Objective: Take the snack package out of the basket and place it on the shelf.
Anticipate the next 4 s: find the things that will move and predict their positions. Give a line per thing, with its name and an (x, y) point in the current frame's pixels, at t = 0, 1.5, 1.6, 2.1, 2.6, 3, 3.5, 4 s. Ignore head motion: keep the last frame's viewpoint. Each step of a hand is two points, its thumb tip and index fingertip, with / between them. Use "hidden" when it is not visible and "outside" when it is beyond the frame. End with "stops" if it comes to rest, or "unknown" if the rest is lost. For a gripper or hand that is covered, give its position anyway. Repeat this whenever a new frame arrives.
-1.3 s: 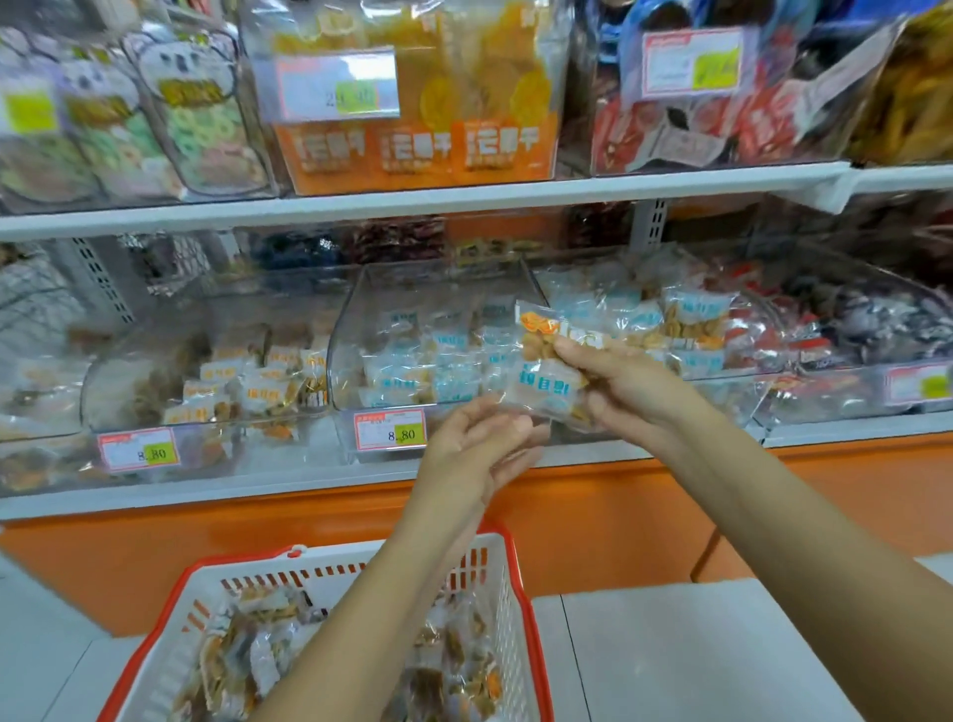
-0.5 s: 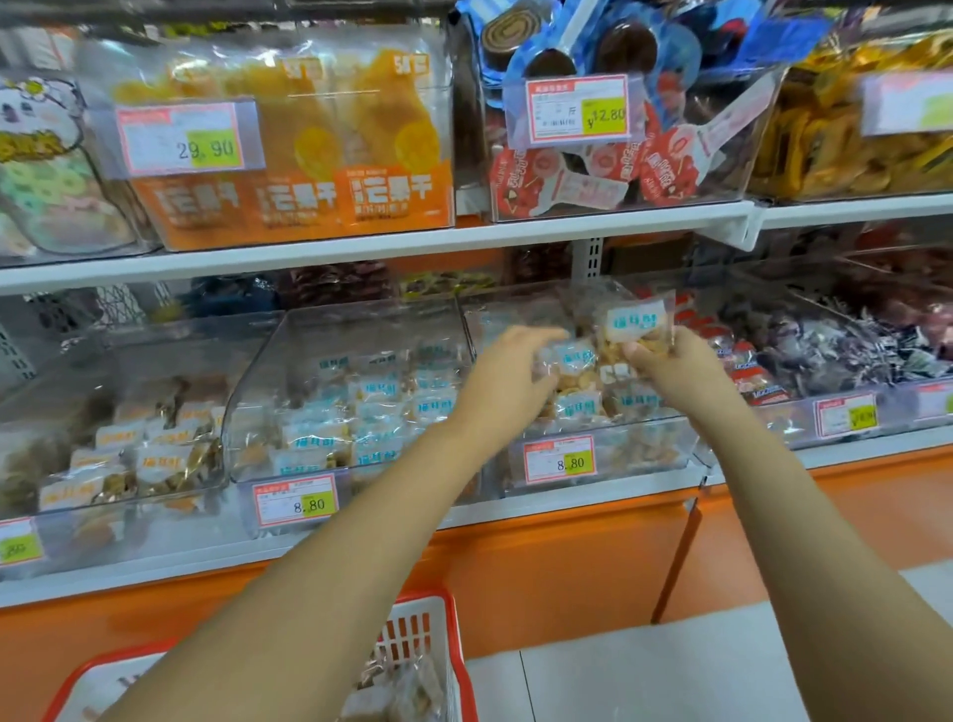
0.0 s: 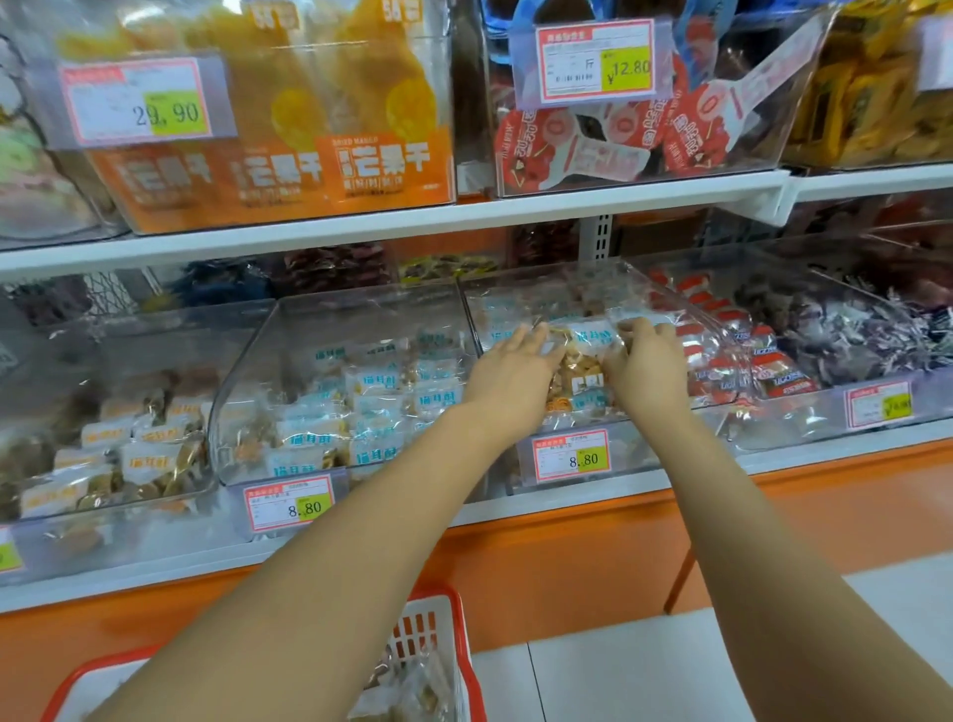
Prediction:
clear snack packet with blue label: hidden outside outside (416, 533) (635, 302) (619, 358) (604, 358) (602, 352)
left hand: (529, 385)/(568, 327) outside outside (350, 627)/(344, 574) (518, 417)/(530, 380) (565, 401)/(559, 357) (566, 402)/(560, 355) (506, 458)/(517, 451)
right hand: (611, 350)/(627, 328) (447, 672)/(443, 648) (431, 648)/(452, 645) (399, 516)/(388, 502) (622, 311)/(640, 296) (625, 363)/(639, 357) (612, 363)/(625, 339) (610, 333)/(645, 329)

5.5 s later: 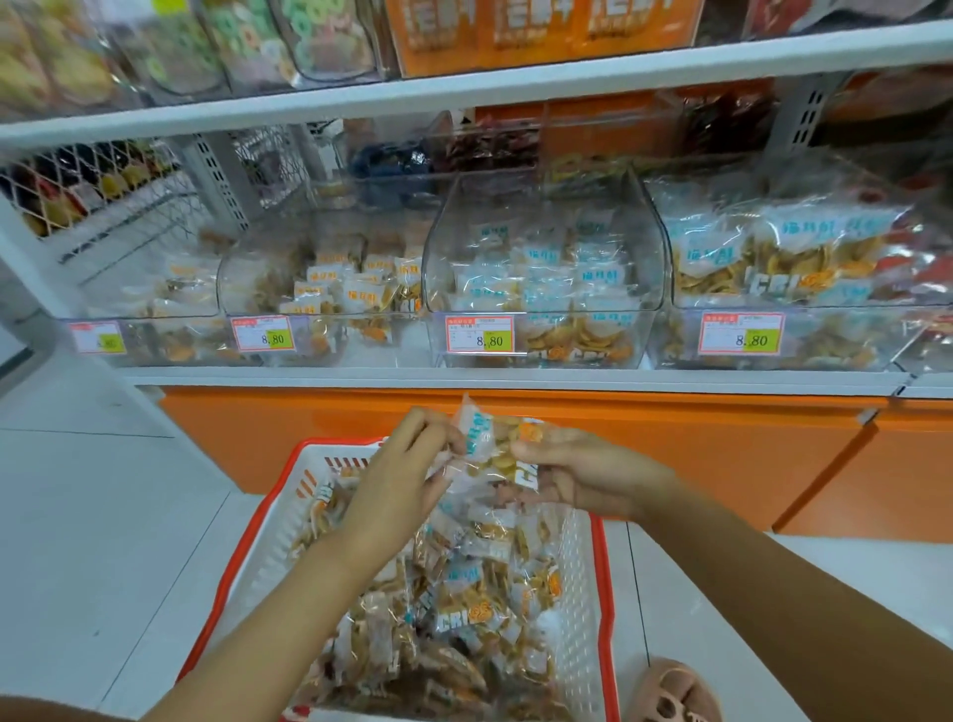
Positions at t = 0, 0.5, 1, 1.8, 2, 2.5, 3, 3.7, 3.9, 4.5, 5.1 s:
clear snack packet with blue label: (499, 448) (624, 305) (832, 216) (855, 254) (850, 253) (862, 251) (875, 250) stops
clear snack packet with blue label: (463, 595) (463, 595) (463, 595) (463, 595) (463, 595) (463, 595) (463, 595) (478, 587) (491, 589) (566, 407) (729, 247)
left hand: (451, 467)/(465, 442) (559, 315)/(577, 325) (764, 215)/(773, 199) (840, 294)/(849, 246) (830, 296)/(843, 249) (793, 330)/(743, 361) (443, 549)/(441, 552) (474, 573)/(447, 587) (486, 581)/(460, 581) (547, 440)/(544, 416) (681, 332)/(665, 269)
right hand: (507, 444)/(483, 442) (644, 333)/(627, 324) (852, 223)/(890, 231) (917, 247)/(934, 207) (910, 241)/(906, 185) (811, 205)/(837, 245) (563, 532)/(569, 478) (572, 522)/(564, 458) (571, 527)/(562, 468) (572, 402)/(558, 378) (736, 242)/(752, 238)

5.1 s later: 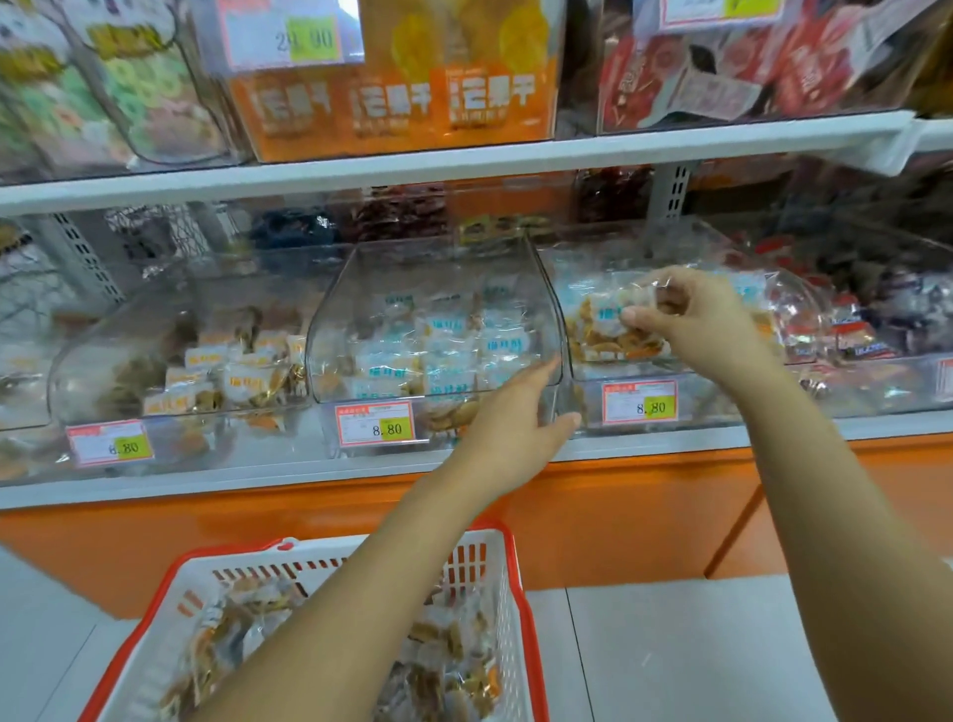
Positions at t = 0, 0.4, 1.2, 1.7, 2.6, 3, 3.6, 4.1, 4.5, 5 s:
clear snack packet with blue label: hidden hidden hidden hidden hidden (343, 564) (486, 448) (719, 274) (706, 317) (696, 316)
left hand: (580, 410)/(559, 343) (574, 406)/(559, 345) (578, 396)/(570, 347) (454, 475)/(459, 506) (350, 629)/(335, 616) (297, 548)/(321, 567) (452, 376)/(459, 386) (574, 354)/(550, 290) (646, 379)/(650, 311) (687, 376)/(692, 306)
right hand: (622, 315)/(636, 310) (605, 310)/(623, 296) (638, 303)/(610, 294) (481, 469)/(498, 474) (495, 580)/(484, 551) (417, 573)/(440, 536) (486, 430)/(483, 384) (728, 288)/(745, 295) (720, 322)/(740, 337) (728, 344)/(701, 322)

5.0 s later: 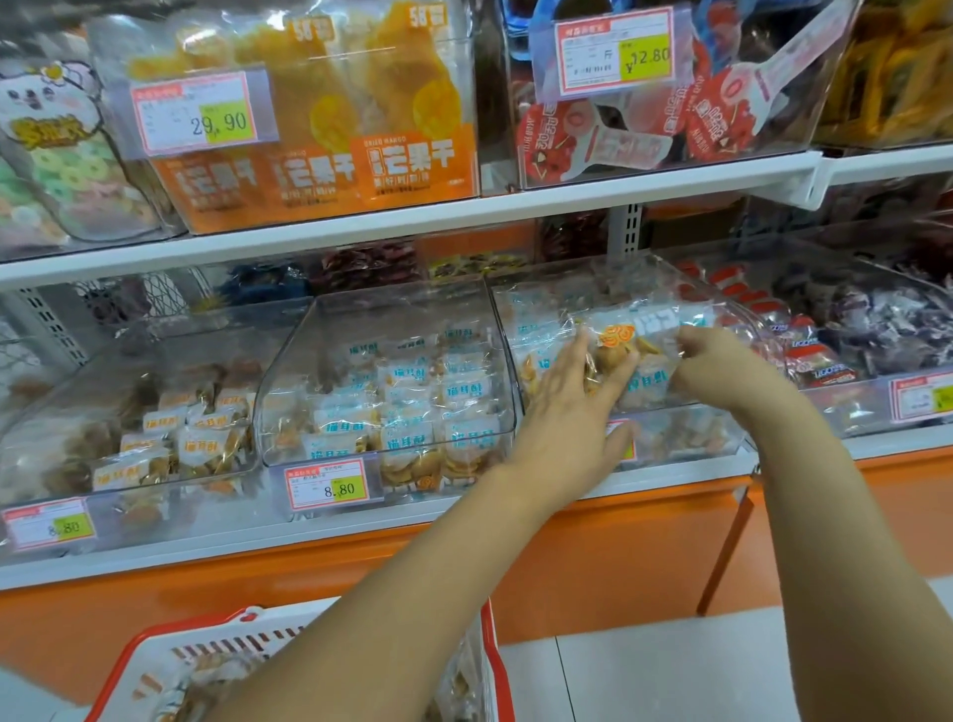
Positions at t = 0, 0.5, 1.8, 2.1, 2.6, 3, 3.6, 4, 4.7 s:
clear snack packet with blue label: (640, 354) (655, 358) (658, 352) (644, 306) (644, 349) (643, 355) (665, 358) stops
left hand: (637, 416)/(636, 344) (634, 409)/(641, 369) (563, 434)/(559, 365) (572, 442)/(564, 365) (569, 442)/(564, 365) (577, 442)/(566, 371) (417, 566)/(407, 607) outside/(349, 706) (393, 661)/(397, 662)
right hand: (679, 378)/(653, 357) (680, 337)/(712, 310) (636, 391)/(678, 389) (667, 315)/(681, 283) (624, 326)/(610, 319) (628, 347)/(633, 319) (488, 462)/(512, 481) (458, 708)/(472, 604) (433, 623)/(445, 586)

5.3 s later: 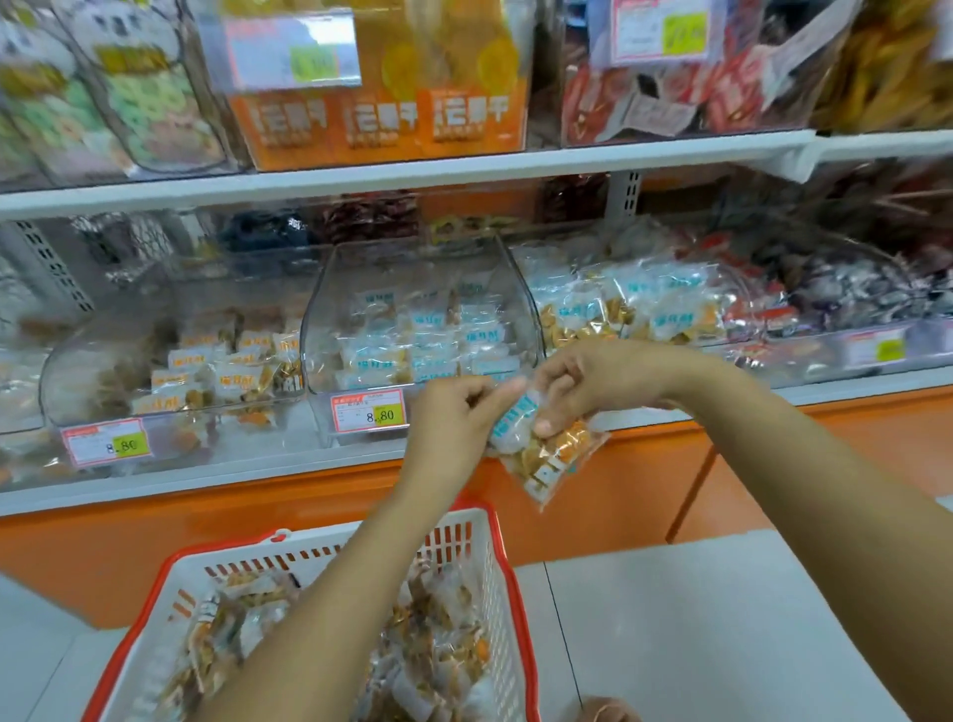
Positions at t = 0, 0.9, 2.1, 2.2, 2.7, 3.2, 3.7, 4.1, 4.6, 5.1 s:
clear snack packet with blue label: (539, 439) (714, 302) (703, 305) (703, 305) hidden hidden hidden hidden hidden hidden
clear snack packet with blue label: hidden hidden hidden hidden hidden (351, 523) (173, 444) (382, 275) (379, 279) (377, 284)
left hand: (523, 378)/(505, 427) (650, 333)/(662, 279) (340, 580)/(328, 609) (313, 625)/(304, 619) (289, 650)/(284, 650) (310, 556)/(326, 569) (126, 472)/(90, 478) (257, 340)/(262, 329) (330, 304)/(329, 296) (273, 339)/(288, 347)
right hand: (531, 434)/(535, 416) (740, 304)/(746, 299) (447, 562)/(456, 565) (430, 592)/(445, 571) (418, 607)/(440, 585) (336, 512)/(321, 525) (149, 446)/(172, 459) (384, 286)/(381, 287) (373, 264)/(391, 266) (359, 285)/(382, 311)

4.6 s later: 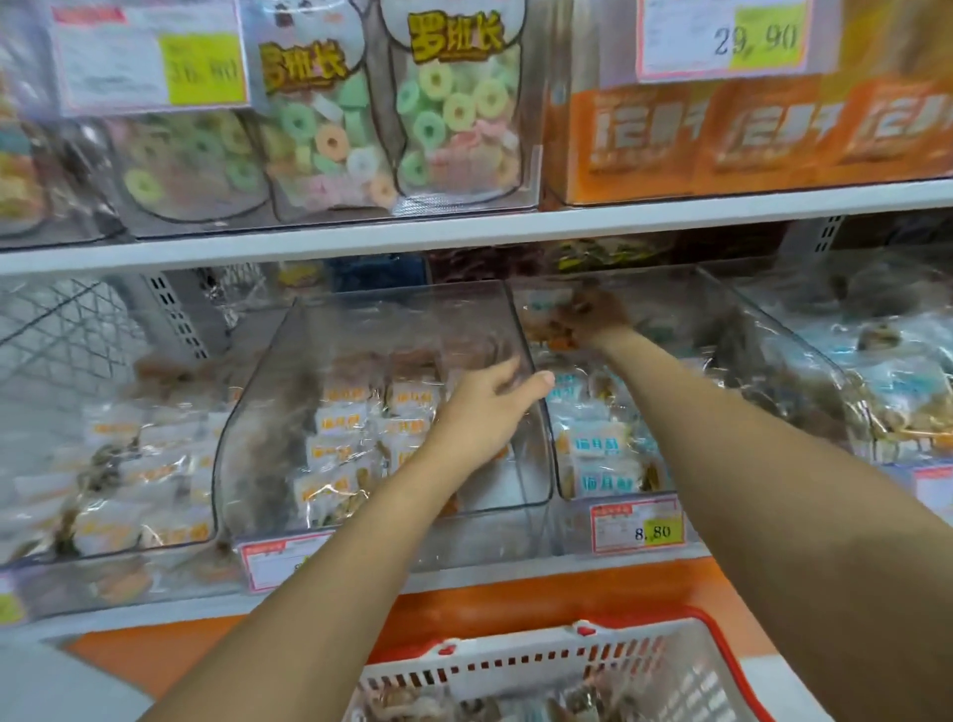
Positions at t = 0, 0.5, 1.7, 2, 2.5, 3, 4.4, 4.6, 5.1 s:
clear snack packet with blue label: hidden hidden (530, 713) (660, 622) (680, 323) (612, 319) (619, 327) stops
clear snack packet with orange label: hidden hidden hidden hidden hidden hidden hidden outside (468, 639)
left hand: (556, 369)/(521, 349) (536, 435)/(548, 443) outside/(557, 707) (596, 575)/(638, 605) (590, 341)/(564, 305) (551, 373)/(560, 338) outside outside (438, 659)/(445, 608)
right hand: (554, 306)/(566, 307) (604, 347)/(628, 381) outside (697, 635)/(654, 559) (678, 328)/(674, 334) (621, 310)/(633, 313) outside/(601, 711) outside/(591, 697) (547, 647)/(565, 561)

